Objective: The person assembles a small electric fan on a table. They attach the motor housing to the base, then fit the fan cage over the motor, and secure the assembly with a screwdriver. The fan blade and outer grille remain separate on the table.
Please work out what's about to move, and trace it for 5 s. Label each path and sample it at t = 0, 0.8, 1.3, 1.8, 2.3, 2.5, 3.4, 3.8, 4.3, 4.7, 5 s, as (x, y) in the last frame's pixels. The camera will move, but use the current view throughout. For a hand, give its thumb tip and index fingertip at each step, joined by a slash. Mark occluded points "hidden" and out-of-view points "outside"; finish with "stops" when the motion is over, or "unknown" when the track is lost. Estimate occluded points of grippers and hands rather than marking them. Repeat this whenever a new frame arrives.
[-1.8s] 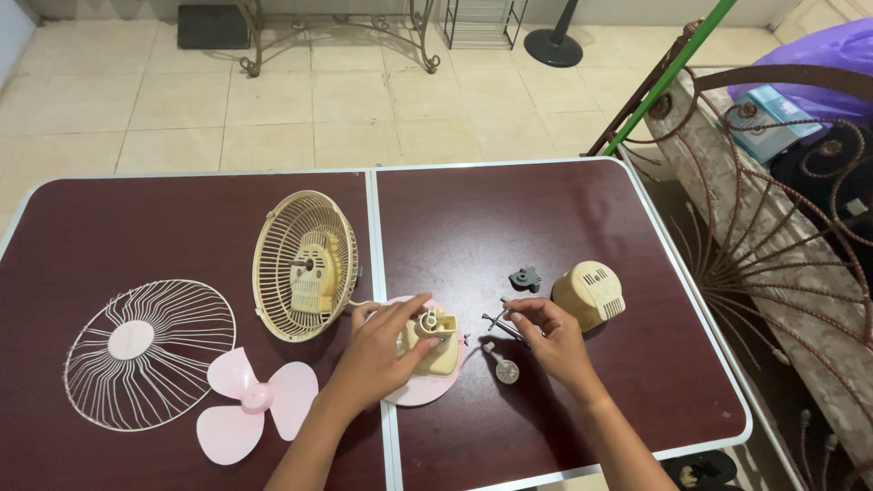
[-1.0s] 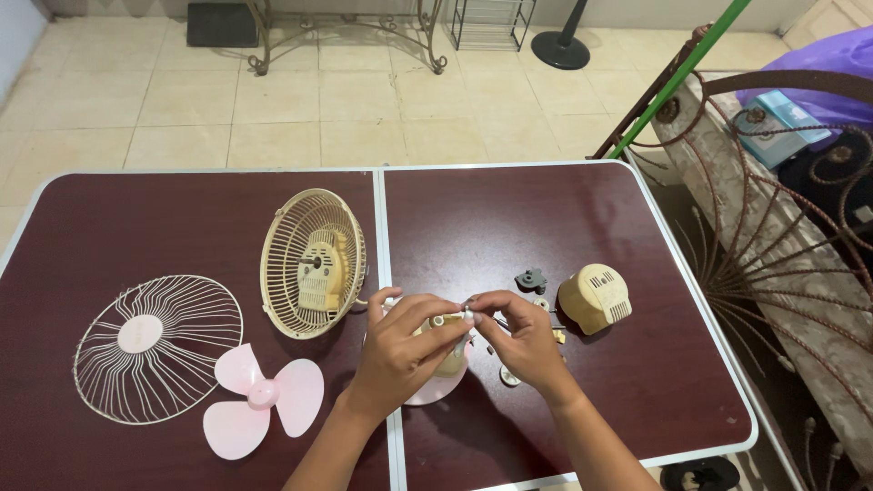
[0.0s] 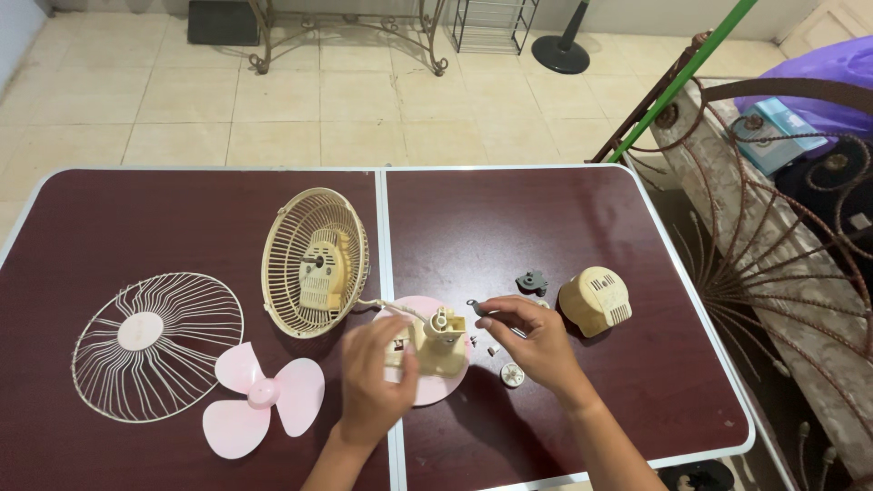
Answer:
flat metal link arm: (477, 307) (461, 309) (457, 313) (453, 308) (458, 307) (461, 307) (471, 310) stops
left hand: (412, 346)/(407, 318) (452, 360)/(427, 319) (455, 331)/(438, 299) (450, 328)/(432, 295) (454, 337)/(448, 313) stops
right hand: (486, 325)/(481, 308) (473, 321)/(468, 304) (467, 324)/(462, 308) (466, 323)/(460, 308) (465, 321)/(458, 308) (483, 323)/(474, 304) (555, 327)/(562, 316) (541, 330)/(545, 327) (534, 338)/(539, 332) (507, 333)/(512, 320) (479, 350)/(480, 336)

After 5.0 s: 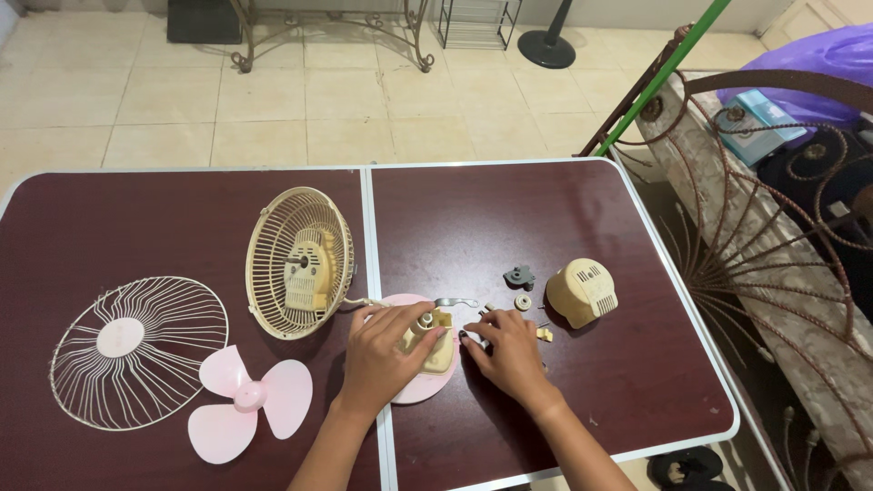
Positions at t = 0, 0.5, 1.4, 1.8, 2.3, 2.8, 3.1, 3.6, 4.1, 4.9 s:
small metal screw: (462, 334) (462, 334) (462, 334) (462, 334) (473, 335) (473, 332) (466, 328) (462, 329) (474, 327) (452, 319)
right hand: (466, 343)/(467, 329) (470, 341)/(470, 335) (527, 319)/(521, 307) (503, 344)/(494, 333) (470, 344)/(474, 330) (479, 332)/(480, 326) (479, 333)/(482, 322) (469, 333)/(465, 327) (475, 334)/(471, 321) (455, 329)/(453, 314)

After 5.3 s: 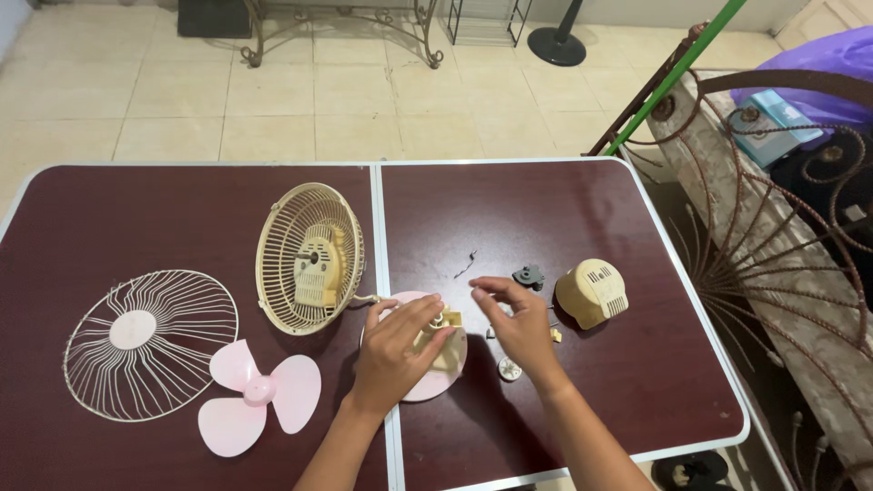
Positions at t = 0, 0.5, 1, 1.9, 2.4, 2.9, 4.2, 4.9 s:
flat metal link arm: (467, 265) (467, 265) (467, 263) (463, 277) (460, 293) (458, 291) (460, 294) hidden
small metal screw: (477, 305) (491, 290) hidden hidden hidden hidden hidden hidden
left hand: (449, 334)/(442, 303) (446, 334)/(430, 293) (444, 341)/(424, 301) (441, 323)/(428, 291) (444, 318)/(440, 297) (441, 312)/(439, 302) (436, 306)/(439, 301) (439, 330)/(434, 304)
right hand: (474, 293)/(471, 281) (491, 291)/(491, 282) (474, 271)/(472, 262) (476, 277)/(466, 279) (477, 291)/(471, 293) (473, 289)/(468, 296) (459, 314)/(460, 303) (442, 317)/(437, 302)

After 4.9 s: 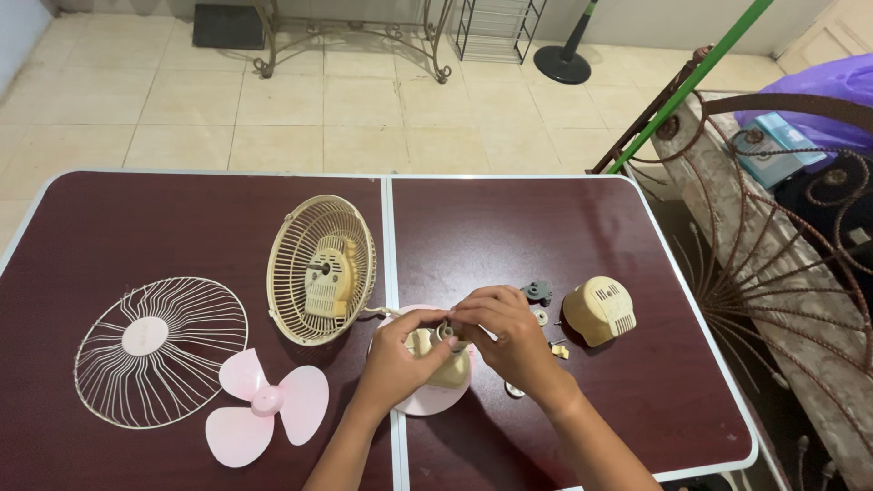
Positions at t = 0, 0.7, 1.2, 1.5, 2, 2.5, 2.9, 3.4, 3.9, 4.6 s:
flat metal link arm: hidden hidden hidden hidden (456, 314) (471, 305) stops
blue-handled screwdriver: (549, 369) (549, 369) (549, 369) (549, 369) (549, 369) (549, 369) (533, 357) (550, 345) (565, 301) (497, 295)
right hand: (456, 331)/(451, 316) (459, 324)/(454, 310) (452, 327)/(450, 312) (454, 328)/(452, 313) (456, 331)/(458, 305) (524, 323)/(527, 310) (537, 367)/(543, 362) (546, 349)/(552, 339) (571, 312)/(575, 295) (541, 305)/(510, 285)

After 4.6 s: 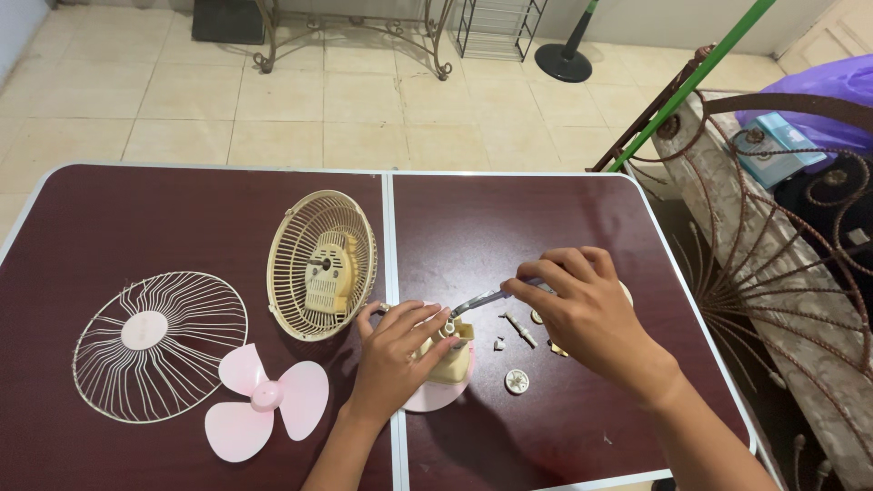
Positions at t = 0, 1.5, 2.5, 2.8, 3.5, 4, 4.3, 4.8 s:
blue-handled screwdriver: (502, 293) (475, 295) (466, 302) (472, 296) (467, 296) (465, 298) (470, 299) (462, 303)
right hand: (541, 303)/(510, 283) (509, 296)/(486, 283) (469, 306)/(483, 285) (488, 303)/(483, 274) (472, 299)/(475, 276) (472, 298)/(486, 285) (471, 302)/(489, 285) (465, 301)/(483, 284)

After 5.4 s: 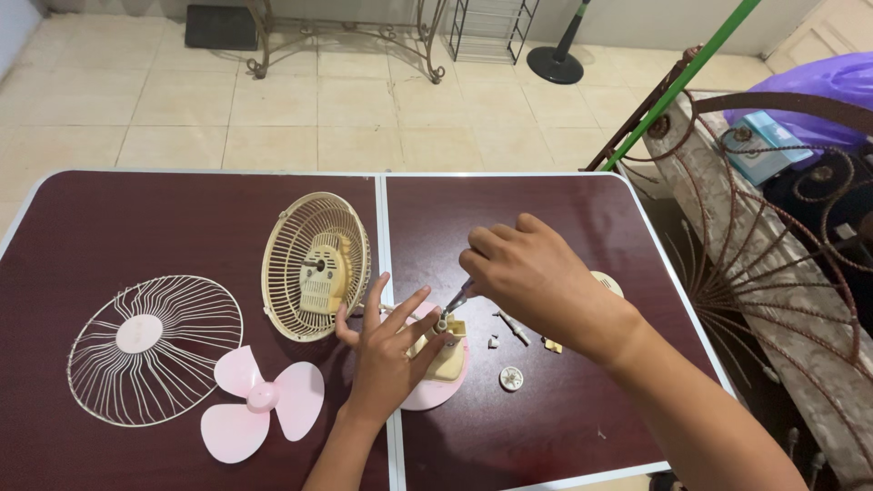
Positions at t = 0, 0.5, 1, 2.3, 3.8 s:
blue-handled screwdriver: (464, 291) (457, 301) (463, 290) (510, 272) (515, 346)
right hand: (470, 290)/(475, 267) (460, 296)/(485, 276) (468, 293)/(481, 278) (516, 272)/(537, 266) (516, 349)/(526, 346)

